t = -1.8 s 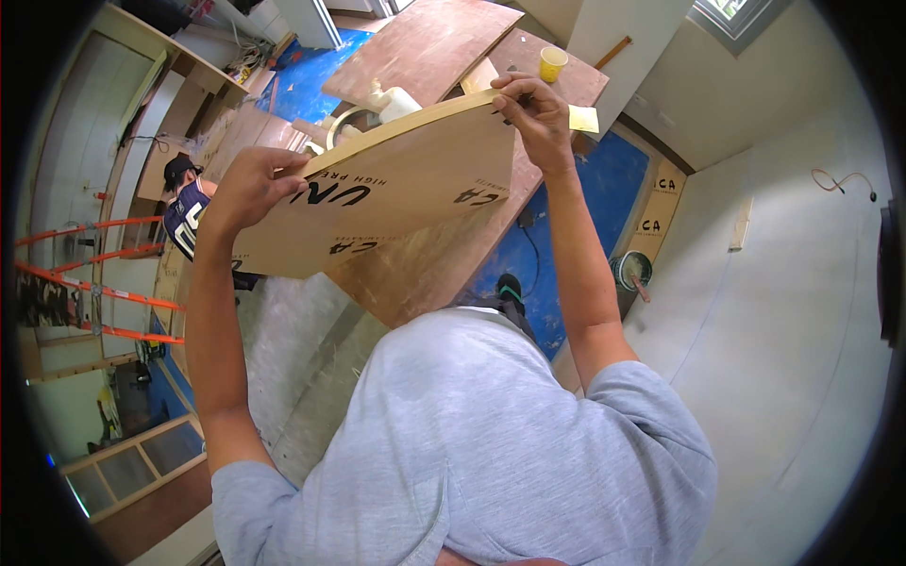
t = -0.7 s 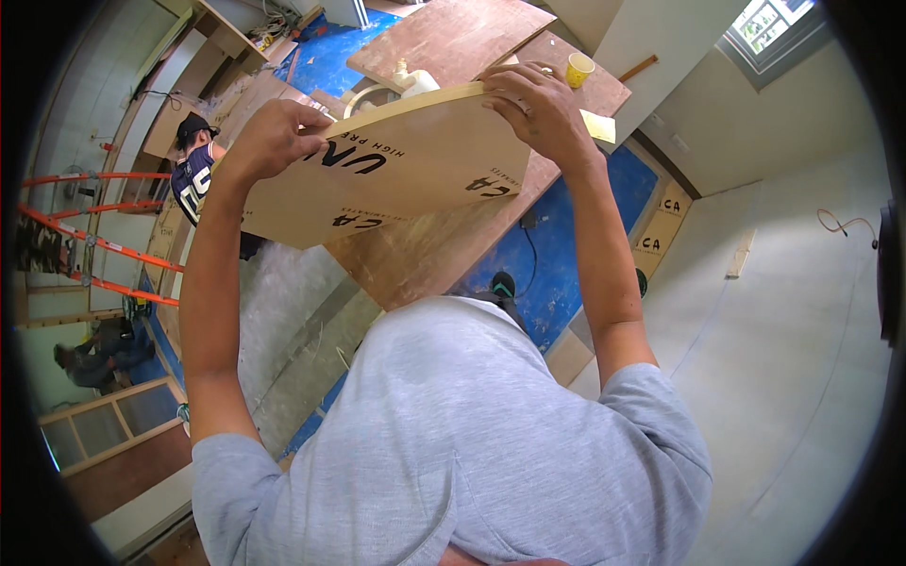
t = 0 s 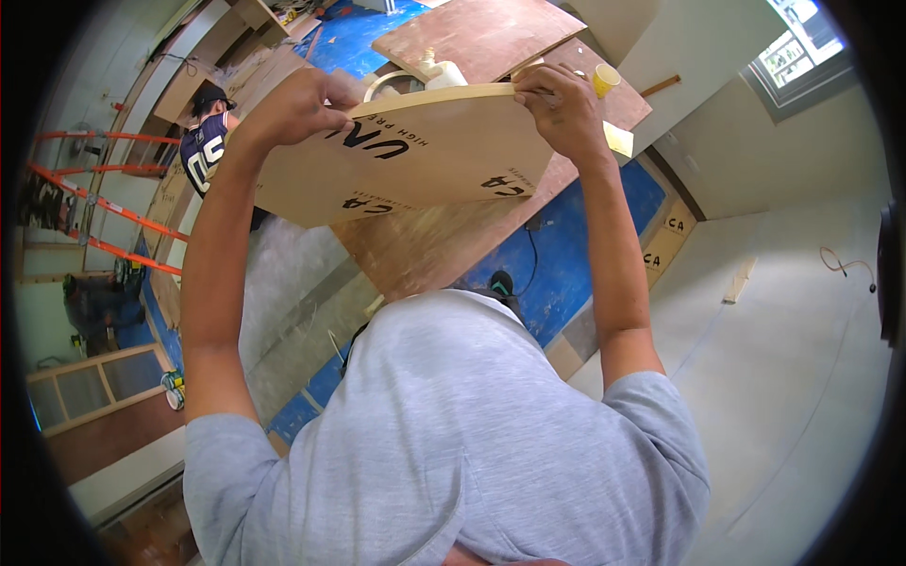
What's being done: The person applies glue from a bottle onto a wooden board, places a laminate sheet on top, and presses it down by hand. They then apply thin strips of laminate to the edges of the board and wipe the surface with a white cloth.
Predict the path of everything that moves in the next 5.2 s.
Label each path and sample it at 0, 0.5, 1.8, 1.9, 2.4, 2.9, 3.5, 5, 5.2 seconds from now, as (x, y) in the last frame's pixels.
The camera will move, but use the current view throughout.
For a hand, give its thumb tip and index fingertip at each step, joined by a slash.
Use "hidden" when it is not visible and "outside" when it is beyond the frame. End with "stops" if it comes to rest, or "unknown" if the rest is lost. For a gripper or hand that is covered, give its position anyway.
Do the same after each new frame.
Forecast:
wooden board with printed laminate face: (408, 158) (394, 166) (410, 156) (409, 156) (413, 154) (413, 160) (427, 159) (392, 161) (373, 164)
thin laminate edge strip: (394, 102) (372, 108) (396, 102) (396, 105) (401, 101) (349, 122) (364, 111) (391, 105) (359, 107)
left hand: (342, 124)/(351, 105) (348, 124)/(357, 105) (346, 129)/(346, 111) (344, 130)/(346, 116) (364, 138)/(379, 97) (467, 109)/(456, 97) (467, 103)/(476, 78) (359, 130)/(363, 100) (304, 133)/(310, 109)
right hand: (522, 94)/(521, 85) (458, 101)/(459, 90) (552, 97)/(553, 82) (554, 96)/(554, 83) (559, 90)/(559, 79) (560, 97)/(560, 87) (522, 92)/(533, 82) (563, 78)/(586, 70) (420, 107)/(419, 85)

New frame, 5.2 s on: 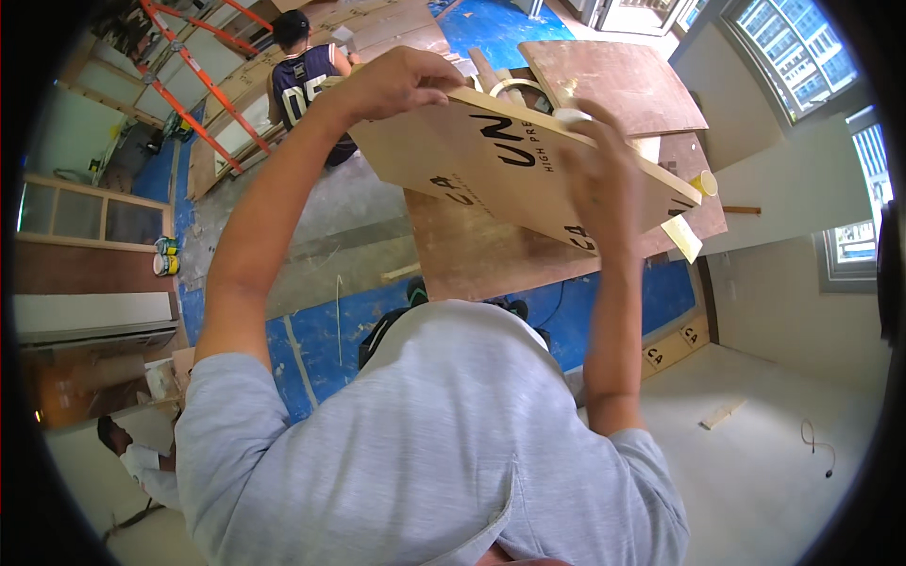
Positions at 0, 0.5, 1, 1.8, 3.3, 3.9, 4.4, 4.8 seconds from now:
wooden board with printed laminate face: (503, 170) (492, 170) (489, 169) (482, 167) (453, 169) (452, 171) (434, 170) (435, 167)
thin laminate edge strip: (517, 112) (492, 106) (491, 105) (471, 101) (510, 123) (516, 122) (468, 114) (472, 115)
left hand: (448, 103)/(465, 83) (436, 98)/(444, 85) (431, 98)/(438, 88) (436, 105)/(439, 88) (368, 100)/(374, 81) (372, 103)/(380, 85) (294, 102)/(301, 82) (335, 109)/(342, 81)
right hand: (574, 147)/(583, 128) (505, 116)/(507, 111) (507, 117)/(505, 111) (488, 111)/(485, 108) (420, 105)/(419, 101) (411, 105)/(400, 94) (371, 104)/(363, 95) (373, 106)/(364, 94)

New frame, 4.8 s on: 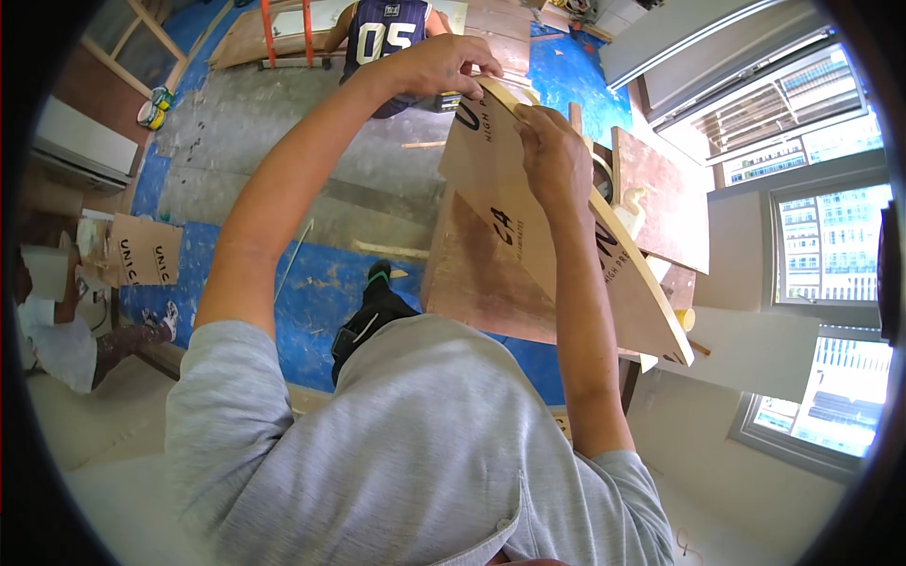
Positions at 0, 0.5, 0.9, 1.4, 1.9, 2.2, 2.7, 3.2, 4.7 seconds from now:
wooden board with printed laminate face: (538, 219) (571, 265) (576, 268) (535, 216) (515, 201) (518, 205) (511, 200) (506, 199) (519, 208)
thin laminate edge strip: (597, 201) (597, 231) (599, 228) (587, 202) (580, 186) (578, 187) (573, 177) (572, 173) (578, 190)
left hand: (475, 97)/(500, 76) (447, 65)/(462, 61) (461, 85)/(476, 75) (463, 84)/(498, 68) (491, 88)/(504, 80) (492, 87)/(488, 72) (493, 85)/(476, 58) (496, 83)/(479, 57) (494, 79)/(490, 63)
right hand: (525, 129)/(522, 112) (494, 128)/(497, 124) (507, 141)/(506, 135) (517, 135)/(503, 109) (516, 134)/(503, 107) (520, 140)/(504, 108) (524, 147)/(503, 102) (520, 144)/(509, 106) (498, 125)/(518, 105)

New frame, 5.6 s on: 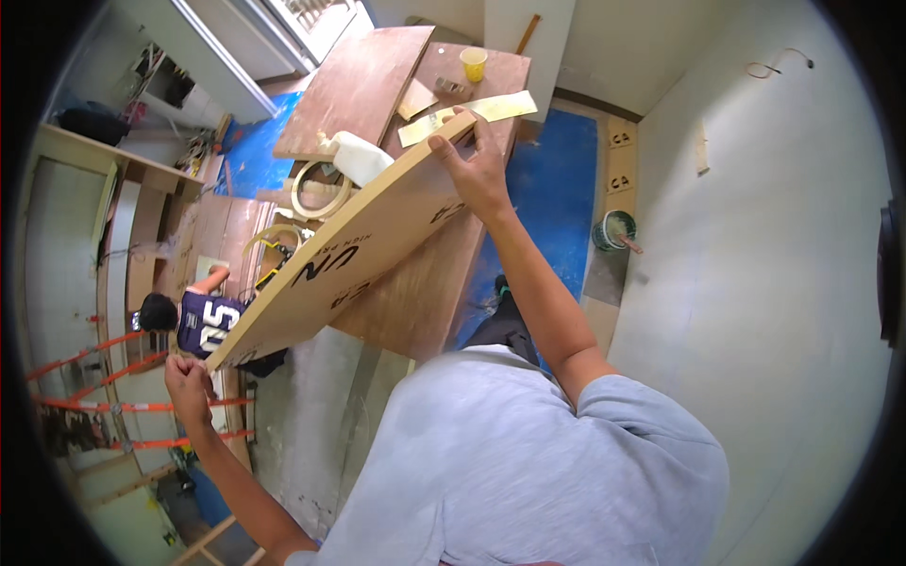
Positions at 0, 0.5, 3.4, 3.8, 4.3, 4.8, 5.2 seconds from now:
wooden board with printed laminate face: (347, 269) (342, 258) (361, 253) (343, 262) (342, 265) (323, 281) (322, 283)
thin laminate edge strip: (321, 236) (310, 237) (235, 179) (244, 210) (295, 239) stops
right hand: (430, 141)/(455, 111) (437, 134)/(453, 110) (438, 130)/(449, 129) (445, 123)/(457, 120) (464, 114)/(470, 114) (470, 108)/(476, 107) (465, 107)/(473, 101)

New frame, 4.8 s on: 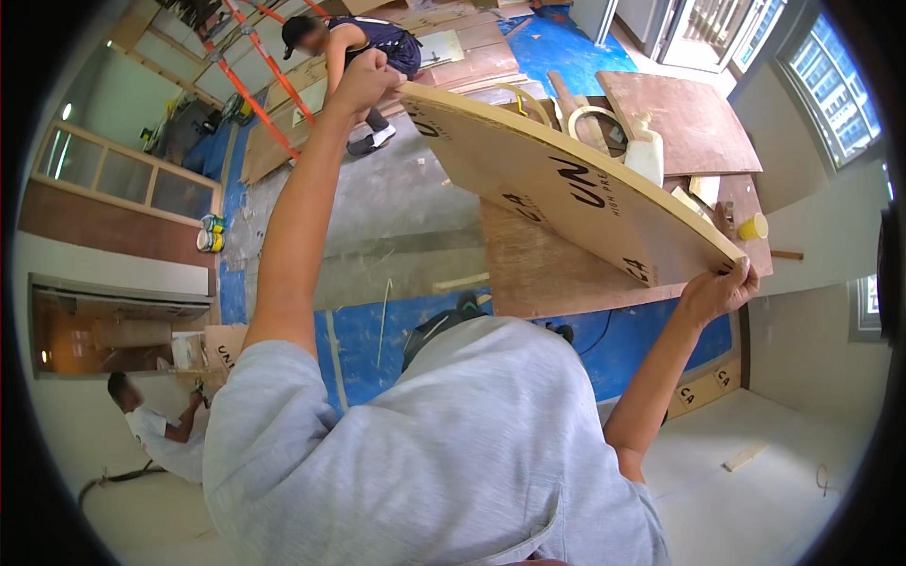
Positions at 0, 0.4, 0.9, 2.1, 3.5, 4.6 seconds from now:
wooden board with printed laminate face: (559, 195) (557, 195) (554, 193) (570, 198) (555, 195) (578, 212)
thin laminate edge strip: (583, 150) (582, 153) (578, 152) (588, 159) (565, 144) (582, 155)
left hand: (402, 76)/(382, 70) (405, 84)/(380, 78) (406, 85)/(382, 80) (398, 89)/(386, 79) (538, 141)/(544, 132) (542, 148)/(543, 139)
right hand: (745, 261)/(745, 263) (747, 258)/(749, 260) (748, 260)/(751, 261) (748, 264)/(747, 260) (579, 161)/(582, 152) (602, 190)/(596, 159)

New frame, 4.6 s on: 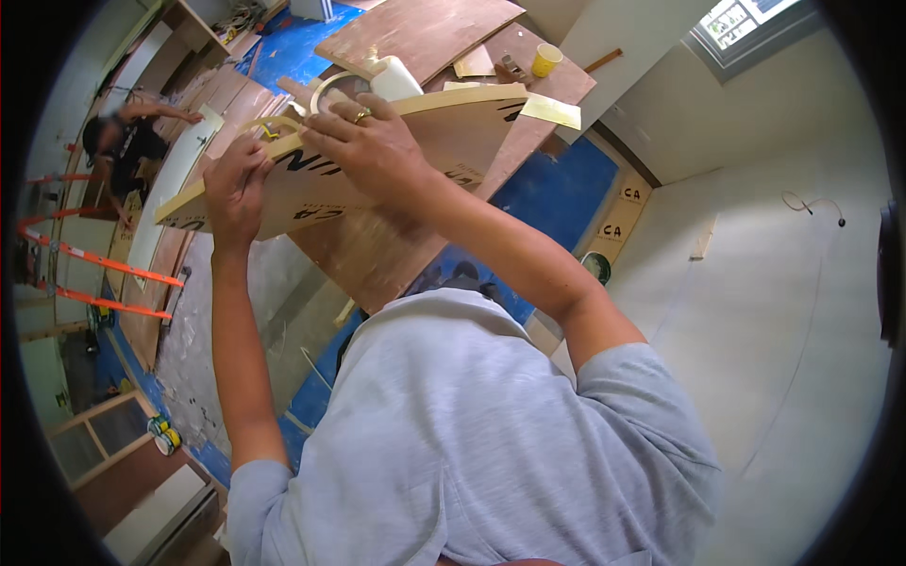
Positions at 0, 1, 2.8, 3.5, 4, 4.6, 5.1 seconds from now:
wooden board with printed laminate face: (333, 187) (395, 143) (337, 165) (346, 171) (336, 185) (274, 195) (253, 207)
thin laminate edge strip: (297, 140) (383, 106) (304, 122) (336, 117) (337, 119) (240, 158) (273, 147)
left hand: (268, 163)/(260, 157) (342, 164)/(347, 115) (445, 104)/(461, 82) (324, 131)/(324, 118) (325, 132)/(326, 123) (215, 185)/(212, 175) (196, 195)/(194, 190)
right hand: (334, 152)/(306, 134) (455, 91)/(492, 87) (478, 96)/(476, 79) (402, 120)/(394, 106) (359, 118)/(357, 108) (256, 164)/(250, 151) (219, 183)/(219, 180)

